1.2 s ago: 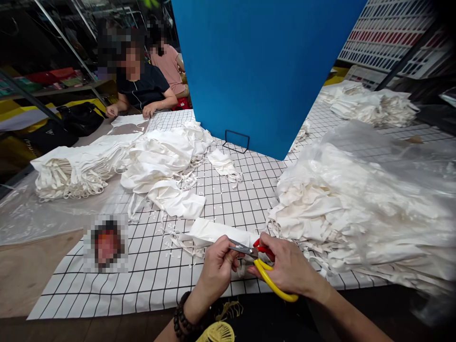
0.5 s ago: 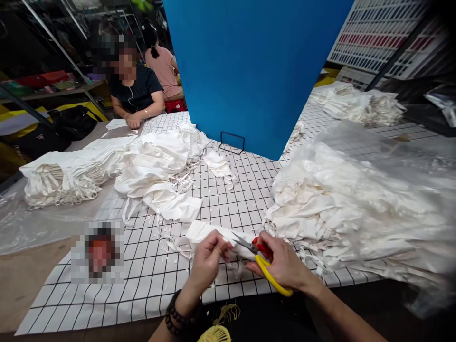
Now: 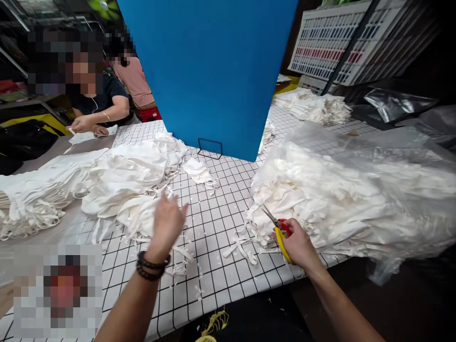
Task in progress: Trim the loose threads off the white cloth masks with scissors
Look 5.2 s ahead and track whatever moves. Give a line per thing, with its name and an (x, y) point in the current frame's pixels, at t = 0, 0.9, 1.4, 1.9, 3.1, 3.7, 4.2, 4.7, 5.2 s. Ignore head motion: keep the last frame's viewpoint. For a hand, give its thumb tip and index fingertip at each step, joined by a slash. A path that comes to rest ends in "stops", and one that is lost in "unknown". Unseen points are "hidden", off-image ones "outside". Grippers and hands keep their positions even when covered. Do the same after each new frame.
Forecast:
scissors with red and yellow handles: (279, 231) (251, 293) (261, 247) (215, 223) (227, 206) (248, 236) (258, 245) (240, 249) (247, 254)
white cloth mask: (145, 215) (161, 218) hidden hidden hidden hidden hidden hidden hidden
white cloth mask: hidden (260, 208) (219, 217) (150, 218) (204, 208) (226, 220) (223, 224) (220, 220) (218, 222)
left hand: (193, 203)/(187, 201) (253, 222)/(257, 223) (169, 195)/(173, 200) (148, 185)/(152, 174) (184, 229)/(190, 231) (213, 253)/(227, 260) (219, 261)/(224, 264) (221, 252)/(224, 260) (222, 247)/(224, 255)
right hand: (274, 232)/(279, 227) (247, 310)/(246, 286) (245, 253)/(255, 244) (201, 229)/(212, 219) (229, 204)/(227, 200) (250, 234)/(246, 227) (260, 247)/(259, 241) (225, 254)/(234, 244) (245, 264)/(248, 251)

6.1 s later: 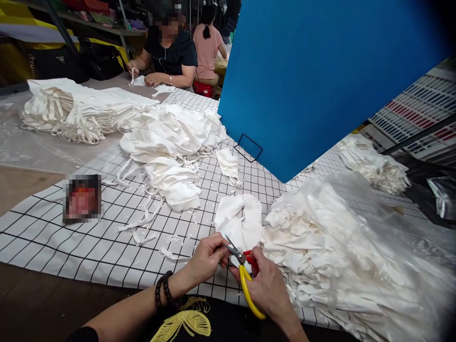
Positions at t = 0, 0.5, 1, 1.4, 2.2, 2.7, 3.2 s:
scissors with red and yellow handles: (243, 264) (242, 265) (275, 252) (245, 240) (241, 247) (239, 243) (242, 255)
white cloth mask: (239, 221) (239, 223) (223, 214) (218, 217) (215, 219) stops
left hand: (232, 249)/(232, 256) (230, 251)/(230, 259) (185, 218)/(183, 221) (233, 251)/(237, 255) (229, 253)/(232, 262) (222, 241)/(226, 249) (224, 246)/(229, 254)
right hand: (238, 269)/(247, 264) (234, 269)/(248, 268) (264, 250)/(272, 251) (246, 242)/(248, 236) (232, 245)/(238, 238) (228, 244)/(237, 239) (237, 265)/(243, 251)

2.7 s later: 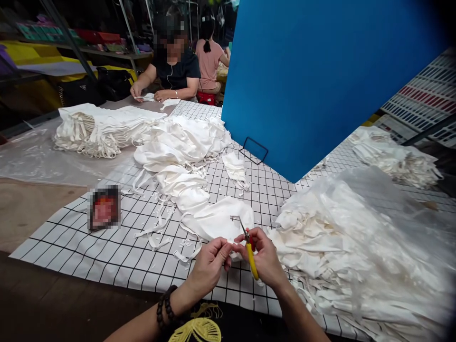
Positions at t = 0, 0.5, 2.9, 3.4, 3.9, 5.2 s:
scissors with red and yellow handles: (249, 245) (253, 258) (255, 283) (270, 240) (292, 249) (252, 239)
white cloth mask: (222, 219) (223, 219) (196, 184) stops
white cloth mask: hidden hidden (262, 236) (238, 230) (233, 217) (230, 214)
left hand: (232, 243)/(237, 251) (234, 249)/(239, 256) (272, 228)/(276, 236) (227, 227)/(223, 218) (234, 186)/(229, 196) (243, 242)/(241, 251)
right hand: (238, 246)/(247, 242) (249, 268)/(254, 254) (261, 290)/(258, 280) (268, 244)/(274, 241) (277, 249)/(287, 247) (242, 239)/(250, 234)

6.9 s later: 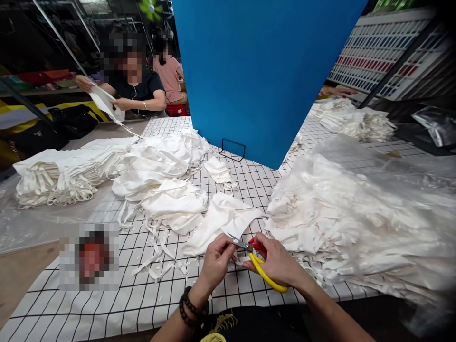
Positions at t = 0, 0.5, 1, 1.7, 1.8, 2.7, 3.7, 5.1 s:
scissors with red and yellow handles: (253, 254) (252, 253) (252, 255) (252, 255) (252, 255) (261, 219) (249, 236) (255, 255)
white cloth mask: (223, 220) (223, 221) (224, 221) (223, 221) (224, 221) (219, 219) (218, 225) (215, 231)
left hand: (236, 245)/(240, 248) (236, 244)/(238, 249) (237, 245)/(240, 249) (236, 245)/(239, 251) (235, 245)/(238, 252) (185, 227)/(182, 225) (230, 245)/(233, 248) (236, 249)/(241, 254)
right hand: (245, 265)/(256, 253) (249, 263)/(254, 249) (245, 263)/(255, 253) (244, 262)/(259, 255) (244, 262)/(260, 256) (258, 223)/(263, 219) (237, 235)/(245, 228) (250, 262)/(261, 254)

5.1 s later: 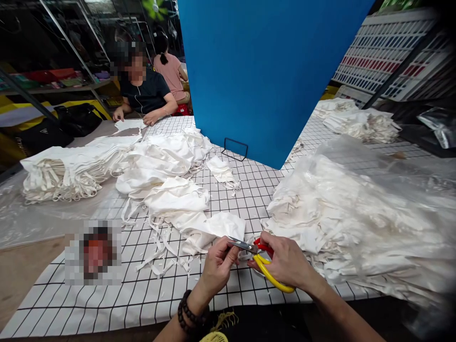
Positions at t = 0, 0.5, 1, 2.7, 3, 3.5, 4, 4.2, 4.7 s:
scissors with red and yellow handles: (257, 253) (261, 249) (288, 244) (235, 197) (236, 214) (254, 227) (273, 232) (276, 239) (250, 239)
white cloth mask: (217, 229) (218, 227) (184, 207) (177, 210) stops
white cloth mask: hidden hidden hidden (245, 230) (238, 234) (234, 231) (247, 228) stops
left hand: (238, 247)/(243, 252) (233, 238)/(236, 244) (207, 188)/(203, 185) (212, 220)/(211, 210) (221, 225)/(226, 234) (238, 248)/(241, 248) (254, 256)/(256, 255) (252, 252)/(254, 256) (234, 250)/(235, 259)
right hand: (252, 260)/(263, 253) (252, 257)/(267, 251) (285, 244)/(292, 242) (238, 210)/(239, 202) (241, 212)/(239, 213) (250, 228)/(252, 221) (265, 229)/(273, 224) (262, 238)/(269, 231) (243, 251)/(245, 239)

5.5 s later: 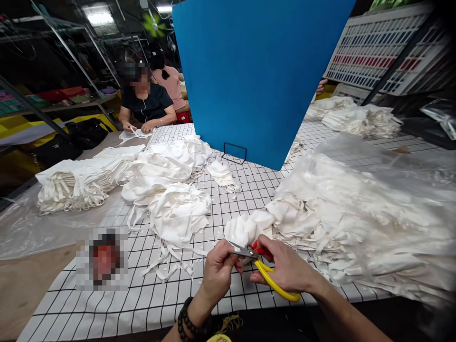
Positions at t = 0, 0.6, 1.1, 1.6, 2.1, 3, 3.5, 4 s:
scissors with red and yellow handles: (257, 258) (257, 259) (259, 264) (273, 238) (231, 216) (247, 210) (252, 236) (253, 248)
white cloth mask: (247, 228) (247, 229) (247, 230) (245, 233) (237, 242) (223, 226) (222, 238) (219, 242)
left hand: (238, 251)/(243, 262) (239, 254)/(242, 263) (239, 255)/(244, 264) (228, 249)/(232, 260) (200, 244)/(203, 251) (162, 185)/(166, 189) (229, 241)/(241, 258) (220, 245)/(226, 259)
right hand: (255, 277)/(263, 258) (252, 278)/(263, 259) (254, 273)/(265, 262) (261, 246)/(271, 241) (233, 222)/(235, 212) (243, 220)/(252, 212) (245, 247)/(251, 237) (245, 256)/(250, 247)

